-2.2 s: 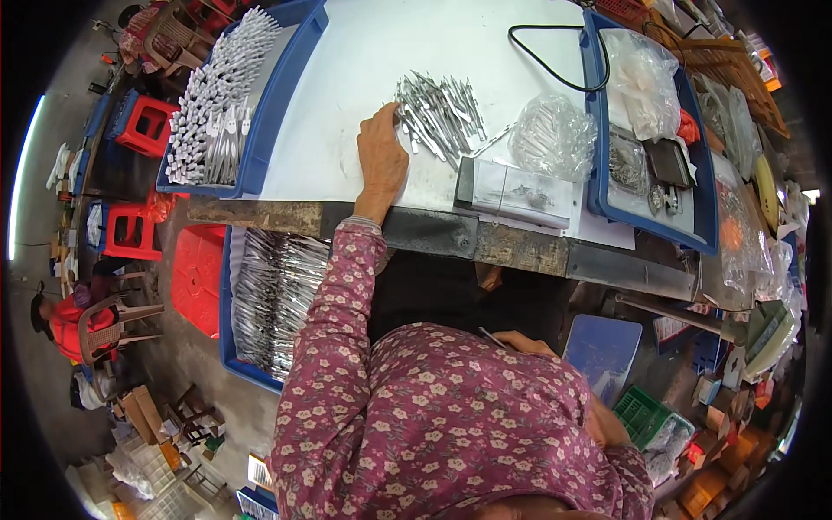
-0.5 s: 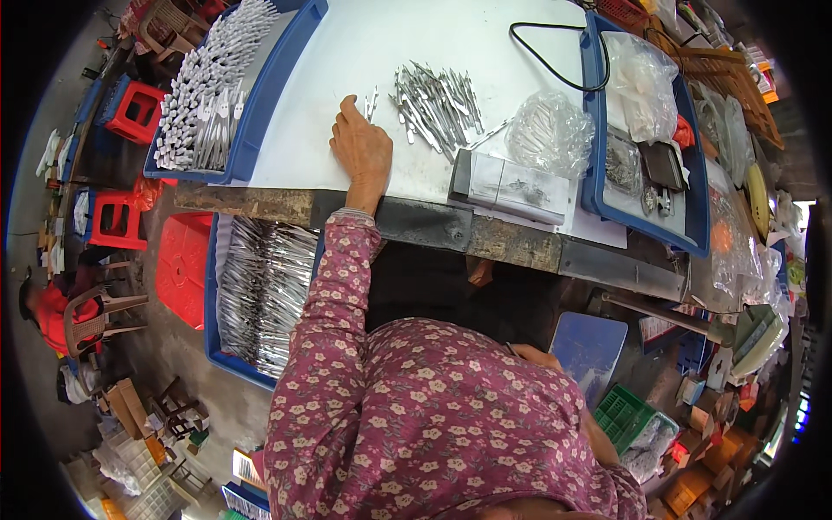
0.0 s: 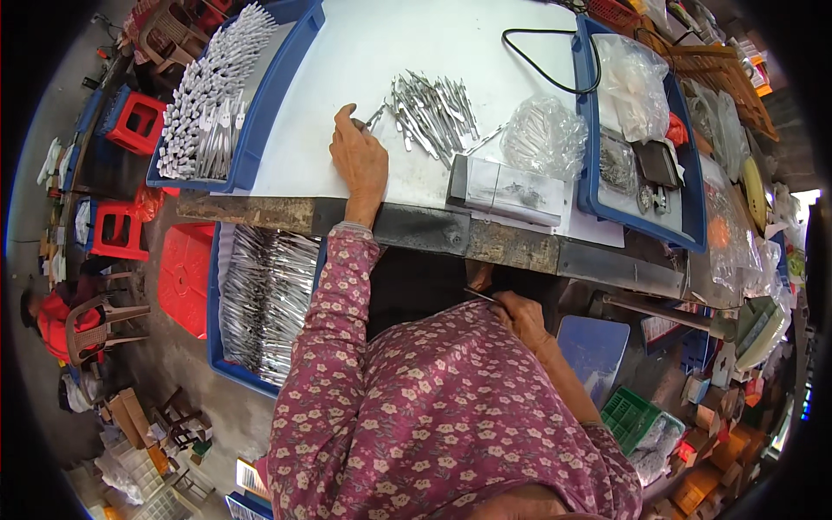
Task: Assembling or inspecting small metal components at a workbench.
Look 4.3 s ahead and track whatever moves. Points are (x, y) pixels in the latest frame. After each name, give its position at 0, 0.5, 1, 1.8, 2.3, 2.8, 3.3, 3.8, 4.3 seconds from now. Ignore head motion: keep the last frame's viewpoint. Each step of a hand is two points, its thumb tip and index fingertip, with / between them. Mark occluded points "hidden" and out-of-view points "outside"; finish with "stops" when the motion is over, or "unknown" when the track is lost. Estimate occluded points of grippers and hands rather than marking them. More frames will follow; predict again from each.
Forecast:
dark-handled screwdriver-like tool: (489, 299) (527, 292) (524, 233) (543, 227) (542, 119) (517, 124) stops
slim metal scalpel-like piece: (372, 121) (387, 133) (499, 216) (506, 213) (491, 187) (494, 184) stops
left hand: (362, 131)/(351, 106) (390, 138)/(386, 117) (502, 238)/(519, 227) (495, 211)/(497, 202) (468, 182)/(471, 177) (474, 181)/(474, 175) stops
right hand: (496, 309)/(498, 299) (521, 305)/(526, 294) (527, 244)/(532, 228) (541, 238)/(547, 229) (549, 147)/(552, 146) (531, 145)/(537, 143) (531, 145)/(539, 141) (532, 144)/(541, 141) (535, 143)/(544, 135)

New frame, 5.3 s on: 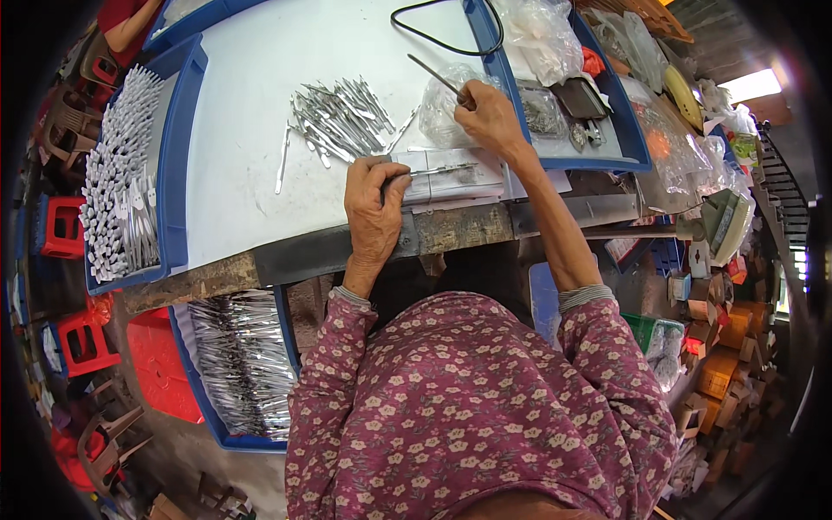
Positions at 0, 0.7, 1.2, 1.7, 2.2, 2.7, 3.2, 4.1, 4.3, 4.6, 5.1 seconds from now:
dark-handled screwdriver-like tool: (446, 83) (466, 122) (485, 131) (446, 159) (424, 198) (421, 195) (422, 194) (457, 124) (464, 143) (463, 149) (498, 143)
right hand: (461, 109)/(471, 104) (462, 156)/(452, 133) (464, 156)/(461, 140) (456, 173)/(450, 158) (449, 184)/(436, 176) (446, 181)/(433, 175) (446, 183)/(435, 178) (432, 154)/(422, 138) (435, 163)/(441, 145) (430, 163)/(442, 151) (466, 155)/(480, 145)

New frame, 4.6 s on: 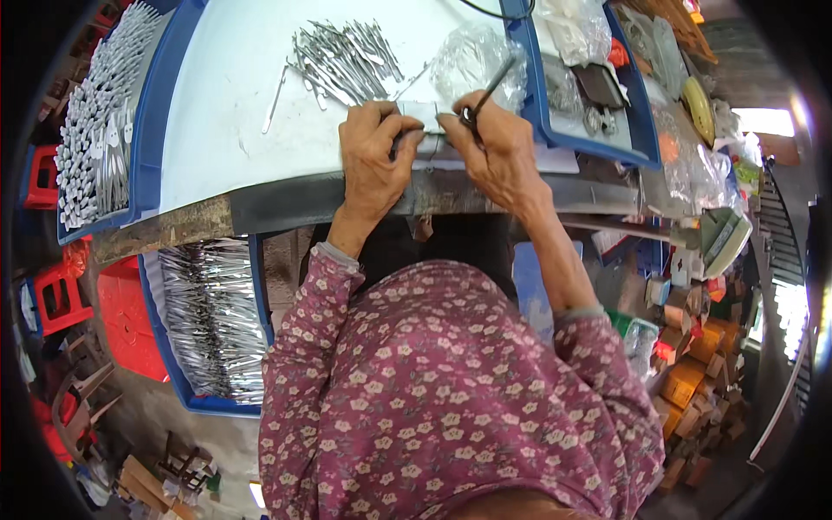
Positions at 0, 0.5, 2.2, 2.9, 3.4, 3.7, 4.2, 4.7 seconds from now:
dark-handled screwdriver-like tool: (480, 104) (517, 106) (456, 49) (513, 45) (531, 70) (527, 74) (483, 135) (448, 166)
slim metal scalpel-like piece: (432, 131) (448, 135) (216, 117) (227, 117) stops
slim metal scalpel-like piece: (274, 99) (274, 99) (274, 99) (275, 106) (255, 111) (351, 106) (449, 125) (439, 124)
left hand: (418, 134)/(416, 126) (414, 138)/(412, 130) (222, 135)/(215, 133) (257, 131)/(255, 127) (242, 141)/(237, 130) (314, 120)/(317, 106) (425, 132)/(433, 112) (421, 129)/(433, 101)
right hand: (441, 114)/(456, 103) (480, 113)/(496, 104) (474, 70)/(484, 69) (495, 67)/(493, 45) (507, 81)/(492, 66) (502, 96)/(493, 78) (499, 131)/(479, 100) (475, 143)/(468, 128)

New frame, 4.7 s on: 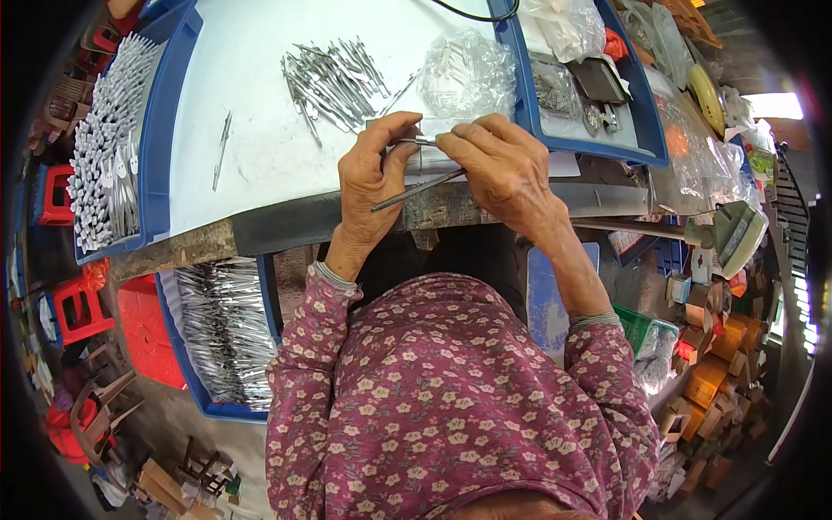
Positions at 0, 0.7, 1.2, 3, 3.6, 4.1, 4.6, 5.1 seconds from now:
dark-handled screwdriver-like tool: (435, 182) (450, 161) (510, 83) (517, 111) (516, 79) (429, 70) (433, 77) (434, 76)
slim metal scalpel-like piece: (421, 142) (431, 138) (426, 141) (434, 143) (451, 135) (272, 140) (245, 151) (225, 156)
left hand: (409, 146)/(416, 118) (414, 141)/(420, 119) (416, 144)/(416, 138) (415, 144)/(415, 137) (431, 141)/(430, 136) (266, 159)/(263, 155) (251, 160)/(248, 159) (270, 142)/(266, 128)
right hand: (462, 157)/(452, 142) (481, 149)/(455, 134) (451, 110)/(442, 88) (470, 119)/(483, 111) (499, 79)/(502, 73) (455, 87)/(452, 84) (458, 91)/(463, 85) (461, 87)/(461, 76)

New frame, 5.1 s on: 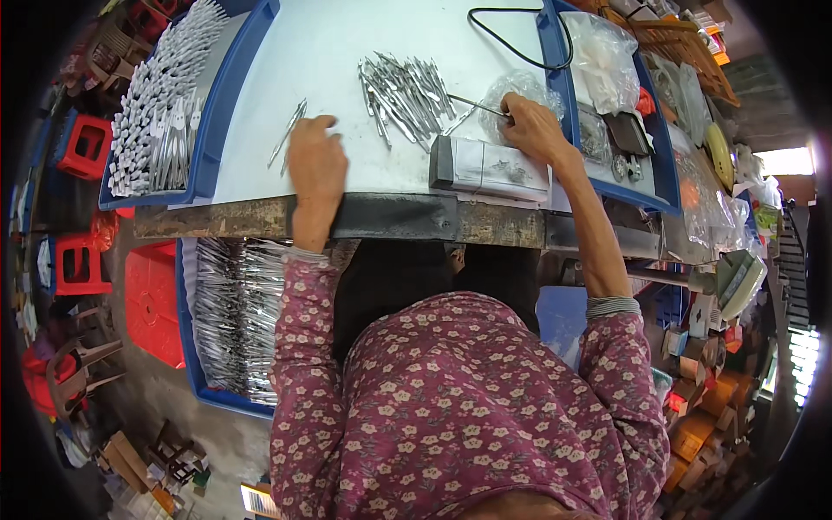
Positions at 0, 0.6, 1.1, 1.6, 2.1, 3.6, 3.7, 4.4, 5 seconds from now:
dark-handled screwdriver-like tool: (489, 109) (493, 100) (523, 80) (549, 98) (553, 143) (506, 164) (524, 158) (588, 153) (555, 150)
slim metal scalpel-like piece: hidden (364, 113) (337, 134) (340, 113) (486, 174) (493, 165) stops
left hand: (334, 137)/(332, 123) (356, 140)/(349, 116) (325, 156)/(320, 153) (328, 136)/(324, 131) (465, 160)/(459, 155) (473, 165)/(475, 156) (470, 167)/(471, 161) (468, 172)/(469, 167) (470, 171)/(469, 169)
right hand: (511, 123)/(513, 114) (513, 117)/(519, 113) (515, 102)/(518, 104) (525, 119)/(528, 104) (527, 179)/(532, 157) (530, 174)/(516, 161) (524, 163)/(515, 149) (535, 144)/(555, 129) (522, 159)/(536, 157)

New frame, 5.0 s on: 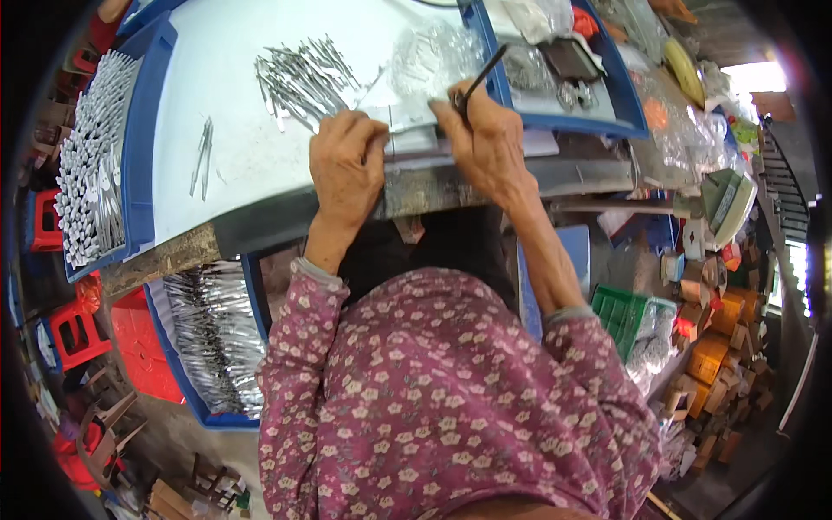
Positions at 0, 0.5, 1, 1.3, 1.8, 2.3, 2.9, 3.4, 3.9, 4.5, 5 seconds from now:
dark-handled screwdriver-like tool: (472, 88) (516, 145) (489, 185) (464, 204) (461, 208) (459, 213) (492, 72) (394, 58) (413, 38) (442, 25) (476, 22)
slim metal scalpel-like piece: (406, 130) (417, 119) (246, 141) (212, 143) (210, 161) stops
slim metal scalpel-like piece: hidden hidden hidden hidden hidden (256, 90) (265, 120) (269, 120) (278, 117) (355, 119) (388, 127)
left hand: (384, 136)/(382, 135) (393, 131)/(394, 121) (239, 163)/(236, 162) (217, 164)/(213, 159) (264, 98)/(258, 87) (251, 113)/(237, 105) (258, 135)/(255, 129) (262, 132)/(261, 119) (274, 131)/(272, 121) (343, 133)/(344, 119) (377, 141)/(379, 126)
right hand: (434, 108)/(453, 102) (478, 149)/(484, 142) (458, 194)/(459, 186) (431, 219)/(434, 208) (428, 228)/(433, 213) (428, 235)/(433, 221) (469, 82)/(456, 72) (424, 70)/(427, 64) (431, 61)/(434, 52) (435, 59)/(433, 56) (452, 47)/(448, 26)

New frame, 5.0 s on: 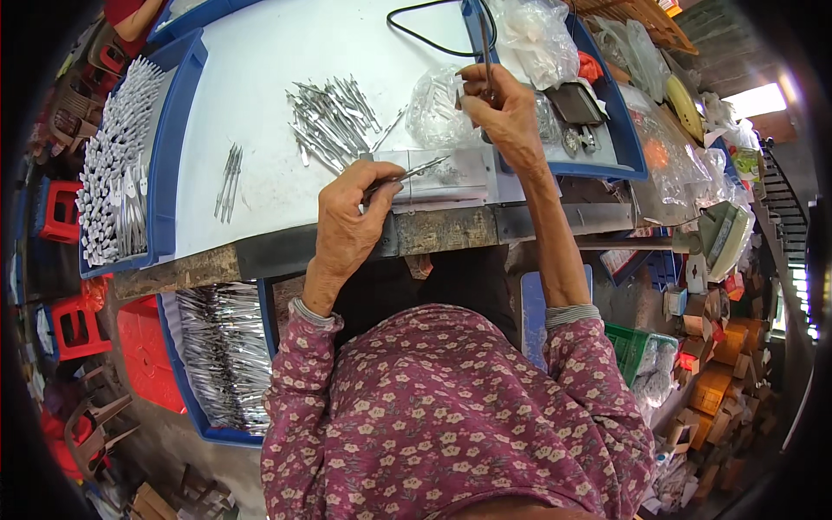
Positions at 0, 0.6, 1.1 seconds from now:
dark-handled screwdriver-like tool: (489, 75) (448, 178) (418, 244)
slim metal scalpel-like piece: (406, 174) (406, 190) (404, 202)
left hand: (394, 187)/(397, 173) (404, 196)/(404, 157) (412, 206)/(430, 159)
right hand: (466, 99)/(463, 78) (454, 186)/(428, 160) (451, 214)/(434, 199)

